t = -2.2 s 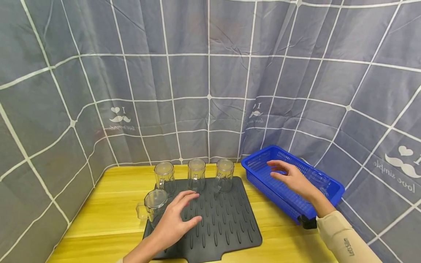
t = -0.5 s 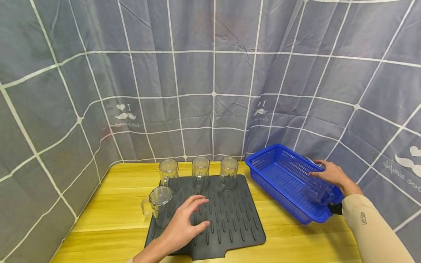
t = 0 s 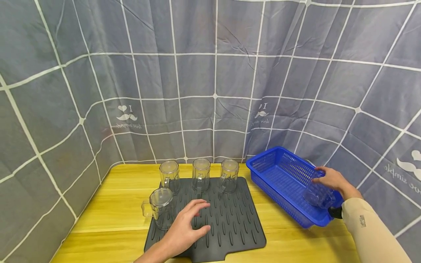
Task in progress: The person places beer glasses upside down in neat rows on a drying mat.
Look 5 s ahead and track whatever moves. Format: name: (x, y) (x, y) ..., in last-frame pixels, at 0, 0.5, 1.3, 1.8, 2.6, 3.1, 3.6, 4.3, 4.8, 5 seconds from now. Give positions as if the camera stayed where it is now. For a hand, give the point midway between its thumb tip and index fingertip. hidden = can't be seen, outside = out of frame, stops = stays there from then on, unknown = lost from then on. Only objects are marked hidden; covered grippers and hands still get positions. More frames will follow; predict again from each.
clear beer glass with handle: (320, 192) (317, 191) (304, 176) (292, 167) (273, 168) (265, 174) (256, 180) (244, 188) (235, 195) (232, 197)
left hand: (210, 215) (212, 217) (213, 217) (214, 217) (214, 216) (215, 216) (215, 216) (213, 208) (212, 204) (211, 203)
right hand: (313, 175) (312, 175) (303, 162) (293, 156) (281, 156) (273, 162) (265, 168) (254, 177) (247, 184) (244, 187)

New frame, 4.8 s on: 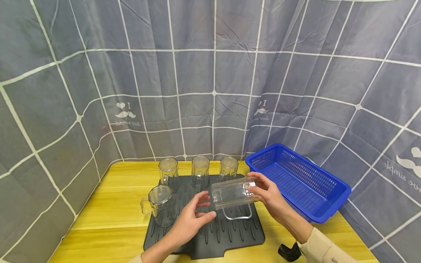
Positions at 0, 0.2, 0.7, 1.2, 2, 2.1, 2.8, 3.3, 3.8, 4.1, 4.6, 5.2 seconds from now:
clear beer glass with handle: (234, 194) (230, 195) (226, 199) (223, 201) (219, 202) (217, 203) (206, 204) (202, 203) stops
left hand: (210, 202) (210, 201) (205, 196) (204, 195) (204, 189) stops
right hand: (246, 182) (243, 184) (238, 188) (237, 193) (232, 199) (232, 199) (234, 199) (235, 200) stops

